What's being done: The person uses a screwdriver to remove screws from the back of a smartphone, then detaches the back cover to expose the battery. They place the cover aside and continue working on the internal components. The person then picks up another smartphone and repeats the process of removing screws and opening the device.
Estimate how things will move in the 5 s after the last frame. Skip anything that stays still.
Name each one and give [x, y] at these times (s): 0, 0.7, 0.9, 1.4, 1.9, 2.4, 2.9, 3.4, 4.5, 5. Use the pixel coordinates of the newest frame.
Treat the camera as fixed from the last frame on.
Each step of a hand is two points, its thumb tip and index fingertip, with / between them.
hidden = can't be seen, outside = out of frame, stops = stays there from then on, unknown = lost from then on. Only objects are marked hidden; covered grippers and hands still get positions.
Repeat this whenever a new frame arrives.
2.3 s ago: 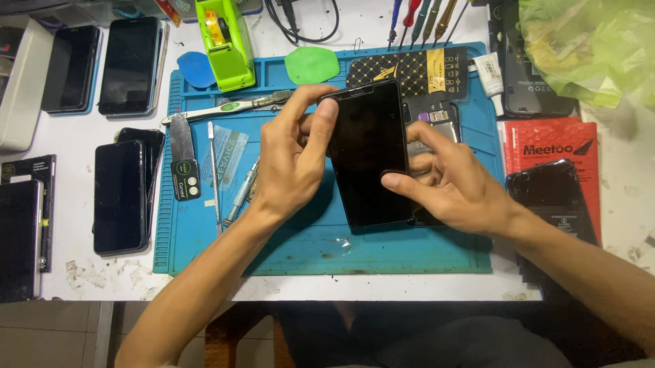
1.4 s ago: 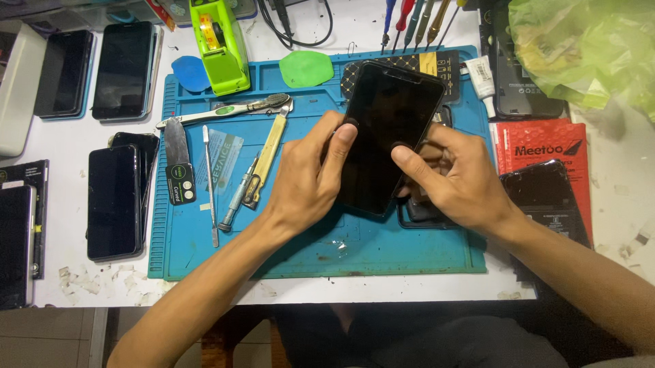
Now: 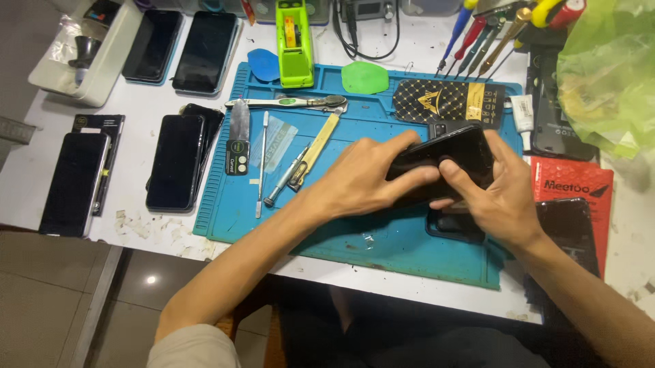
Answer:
black Vivo smartphone with white sticker: [440, 164] [216, 177] [142, 166] [165, 156] [184, 163] stops
smartphone with exposed silver battery: [454, 172] [454, 172] [454, 172] [454, 172] [454, 172] [459, 175] [454, 167] [365, 185] [388, 192] [388, 192]
left hand: [433, 175]/[416, 159] [203, 183]/[239, 151] [164, 167]/[123, 130] [189, 146]/[144, 131] [396, 177]/[372, 180] [425, 168]/[427, 153] [424, 163]/[428, 140] [383, 141]/[397, 123] [302, 135]/[313, 110] [290, 173]/[282, 168]
right hand: [444, 163]/[450, 148] [430, 174]/[433, 179] [441, 156]/[457, 217] [412, 199]/[417, 209] [444, 189]/[440, 206] [444, 164]/[495, 129] [467, 140]/[493, 112] [418, 209]/[422, 150] [412, 229]/[415, 185] [412, 225]/[415, 176]

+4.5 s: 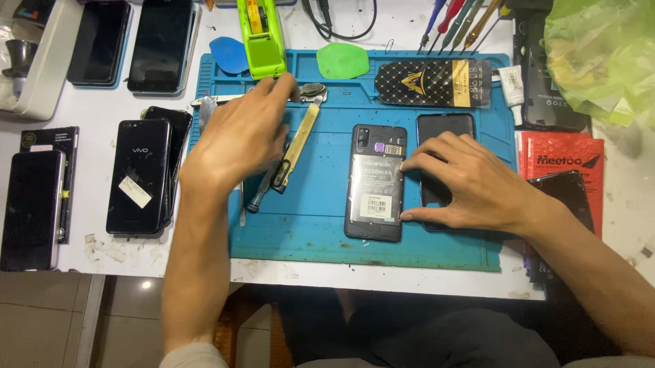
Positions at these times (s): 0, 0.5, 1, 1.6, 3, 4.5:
small silver precision screwdriver: [265, 183] [270, 177] [326, 137] [323, 154] hidden hidden
left hand: [279, 130]/[288, 101] [271, 174]/[261, 169] [342, 143]/[348, 132] [341, 154]/[331, 157] [342, 137]/[346, 152] [378, 156]/[371, 155]

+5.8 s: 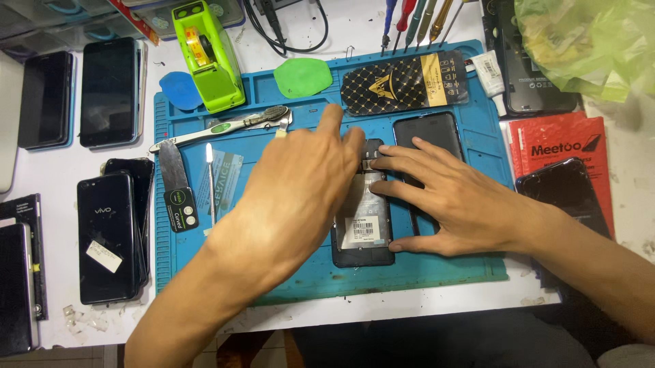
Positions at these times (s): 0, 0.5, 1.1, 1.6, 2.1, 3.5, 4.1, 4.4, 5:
left hand: [321, 183]/[340, 155] [325, 154]/[334, 155] [315, 179]/[337, 152] [336, 183]/[340, 160] [331, 162]/[334, 171] [333, 187]/[358, 185] [324, 168]/[335, 184] [334, 172]/[352, 168] [337, 158]/[364, 136]
right hand: [392, 253]/[374, 187] [384, 280]/[373, 211] [384, 270]/[376, 206] [388, 269]/[373, 211] [388, 271]/[377, 212] [395, 196]/[389, 187] [388, 213]/[386, 174] [388, 214]/[387, 172] [384, 253]/[385, 171]

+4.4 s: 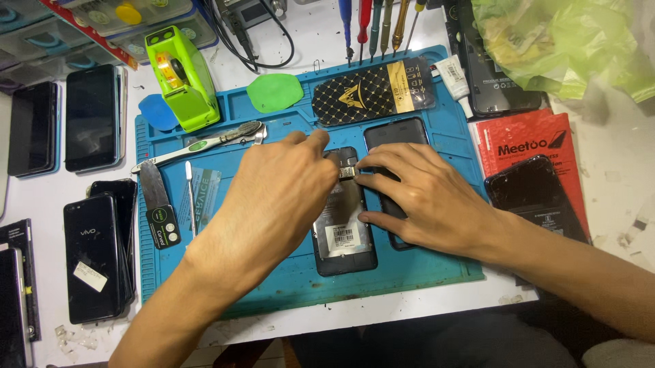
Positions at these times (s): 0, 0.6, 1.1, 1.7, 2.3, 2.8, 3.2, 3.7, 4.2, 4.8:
left hand: [306, 182]/[323, 177] [306, 169]/[331, 145] [346, 191]/[325, 170] [316, 179]/[344, 152] [326, 168]/[333, 168] [306, 192]/[331, 146] [292, 182]/[312, 180] [291, 178]/[300, 186] [318, 171]/[328, 168] [350, 184]/[360, 162]
right hand: [361, 220]/[358, 179] [360, 259]/[357, 177] [360, 258]/[358, 179] [360, 257]/[356, 177] [359, 257]/[358, 178] [359, 255]/[355, 178] [363, 204]/[359, 176] [365, 211]/[356, 180] [363, 214]/[368, 176] [369, 234]/[372, 184]

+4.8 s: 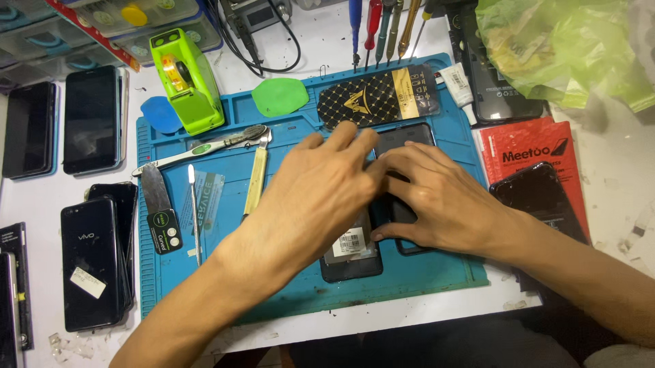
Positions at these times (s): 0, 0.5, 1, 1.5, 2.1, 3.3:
left hand: [358, 190]/[369, 168] [367, 185]/[374, 184] [365, 187]/[376, 184] [365, 186]/[377, 181] [365, 181]/[374, 179] [364, 182]/[377, 173]

